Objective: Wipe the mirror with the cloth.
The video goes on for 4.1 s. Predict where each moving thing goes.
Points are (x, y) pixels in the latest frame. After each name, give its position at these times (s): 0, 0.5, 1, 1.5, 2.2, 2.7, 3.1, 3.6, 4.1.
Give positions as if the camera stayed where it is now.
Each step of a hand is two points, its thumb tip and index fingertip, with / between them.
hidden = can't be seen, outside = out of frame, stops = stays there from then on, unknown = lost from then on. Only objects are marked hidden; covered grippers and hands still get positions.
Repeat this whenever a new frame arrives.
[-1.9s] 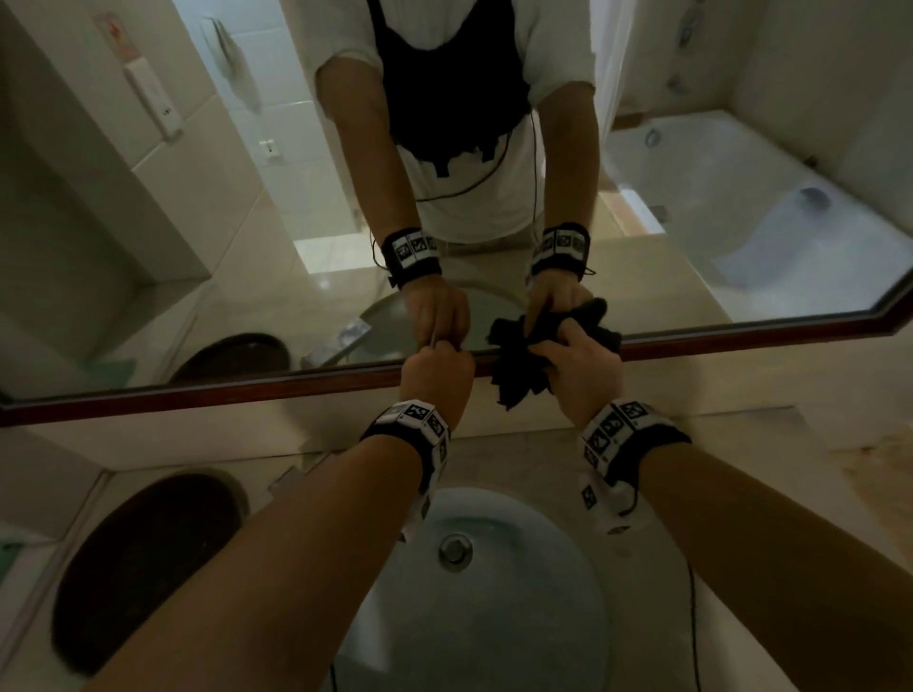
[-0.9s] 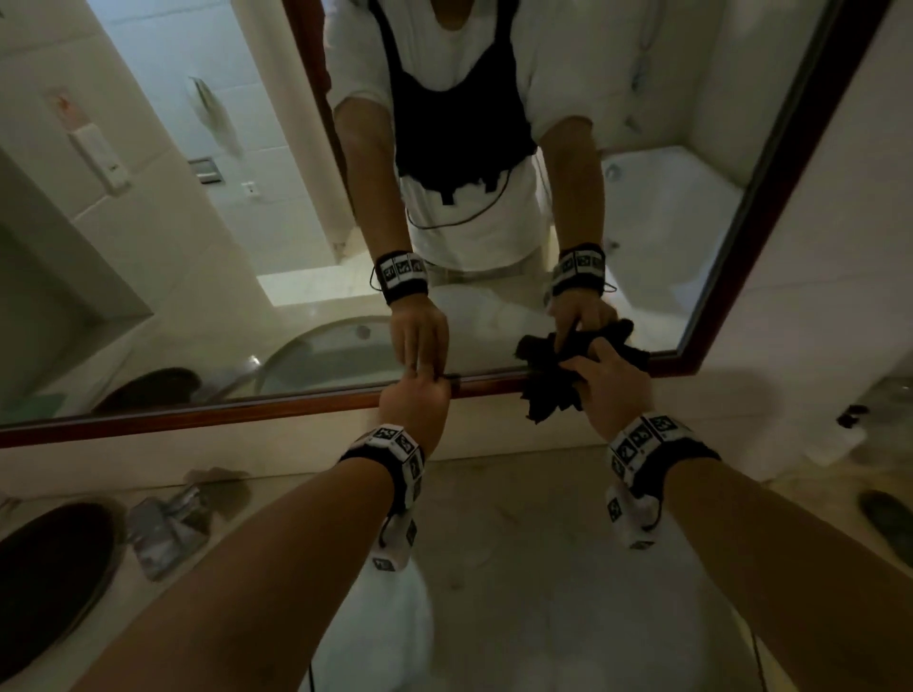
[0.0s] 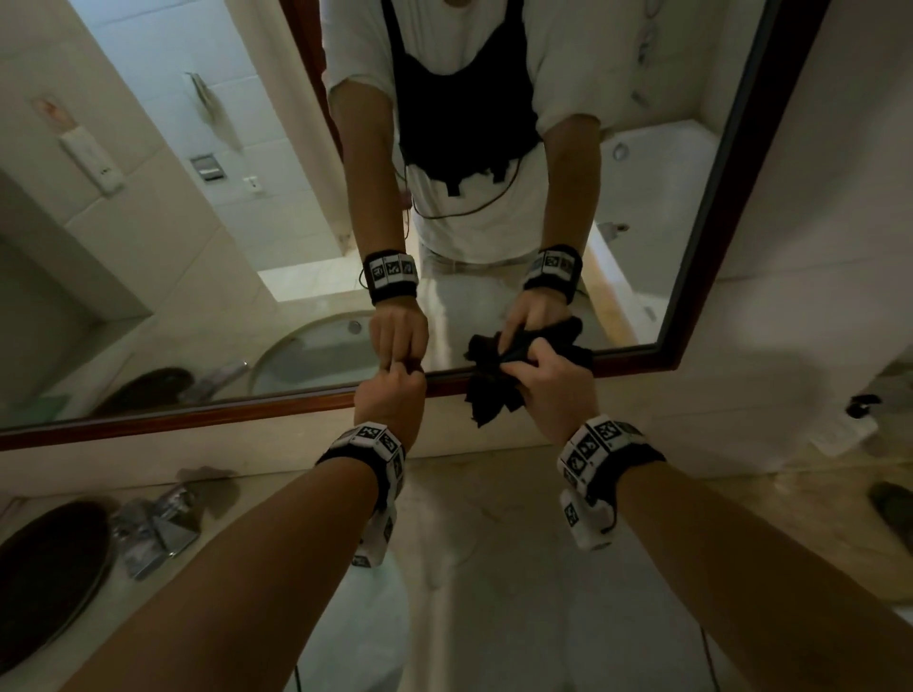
black cloth: (514, 381) (620, 366) (672, 344) (656, 349) (694, 237) (709, 160) (694, 232) outside outside
left hand: (403, 413)/(404, 411) (402, 412)/(405, 411) (448, 373)/(453, 356) (494, 292)/(509, 217) (480, 228)/(492, 127) (488, 146)/(482, 26) (497, 148)/(487, 18) (487, 37)/outside (471, 71)/outside
right hand: (515, 375)/(513, 374) (632, 378)/(625, 365) (673, 352)/(674, 327) (654, 353)/(659, 336) (696, 242)/(697, 218) (713, 171)/(721, 142) (688, 245)/(690, 233) outside outside

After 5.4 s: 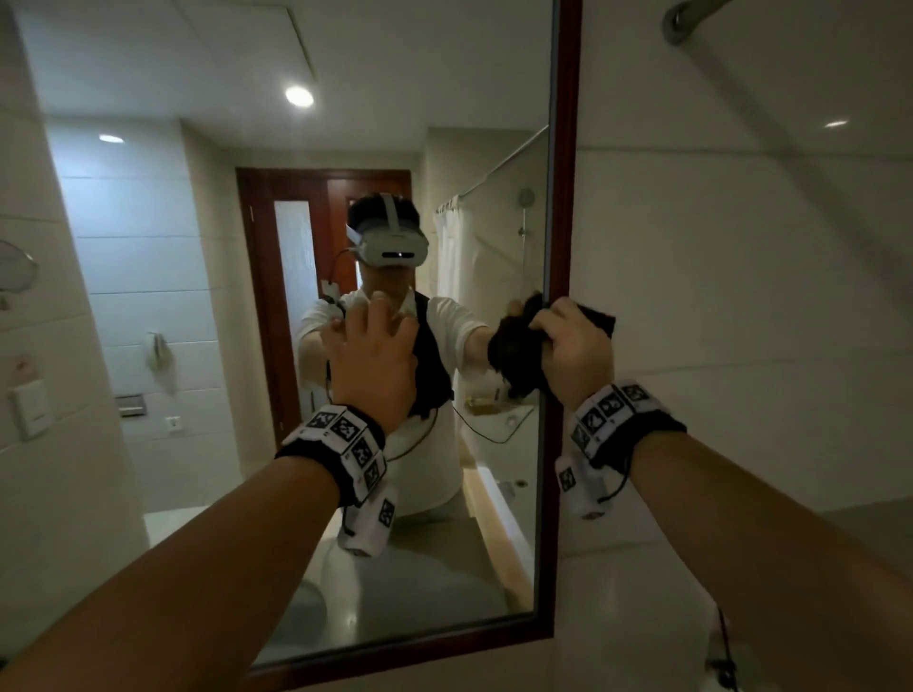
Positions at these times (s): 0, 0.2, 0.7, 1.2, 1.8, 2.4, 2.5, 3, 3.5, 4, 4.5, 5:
black cloth: (539, 342) (540, 316) (540, 389) (543, 253) (540, 268) (539, 176) (538, 185) (539, 234) (542, 49) (539, 117) (542, 313) (541, 342)
left hand: (410, 363)/(404, 323) (413, 353)/(411, 313) (416, 349)/(418, 298) (417, 294)/(423, 240) (422, 276)/(424, 222) (413, 257)/(418, 199) (416, 254)/(420, 191) (423, 217)/(422, 178) (414, 211)/(415, 169) (413, 216)/(413, 170) (428, 337)/(444, 263) (421, 338)/(440, 272)
right hand: (545, 339)/(535, 337) (549, 309)/(535, 305) (541, 404)/(532, 390) (551, 247)/(532, 239) (549, 260)/(532, 257) (558, 168)/(536, 154) (558, 182)/(535, 170) (557, 225)/(534, 218) (570, 27)/(540, 16) (565, 98)/(536, 91) (555, 306)/(535, 302) (549, 341)/(535, 339)

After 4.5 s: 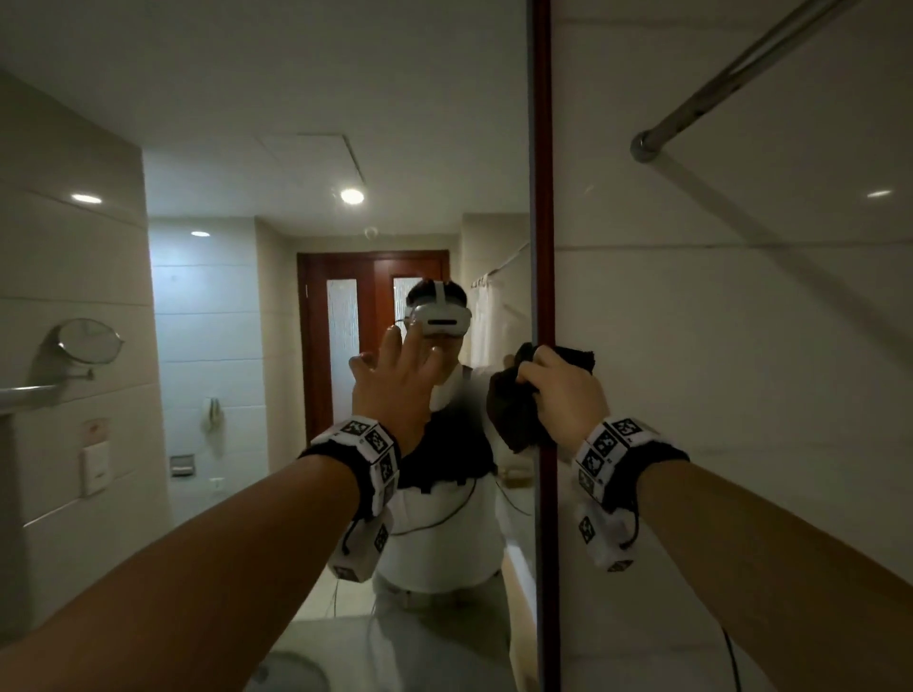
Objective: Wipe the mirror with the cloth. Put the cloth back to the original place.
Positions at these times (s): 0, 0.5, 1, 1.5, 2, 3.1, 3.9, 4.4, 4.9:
black cloth: (528, 395) (529, 423) (532, 551) (387, 646) outside outside outside outside outside
left hand: (421, 417)/(435, 349) (416, 417)/(433, 357) (414, 564)/(440, 499) (386, 666)/(379, 626) outside outside outside outside outside
right hand: (540, 389)/(521, 385) (537, 422)/(522, 420) (537, 538)/(526, 537) (412, 616)/(393, 596) outside outside outside outside outside

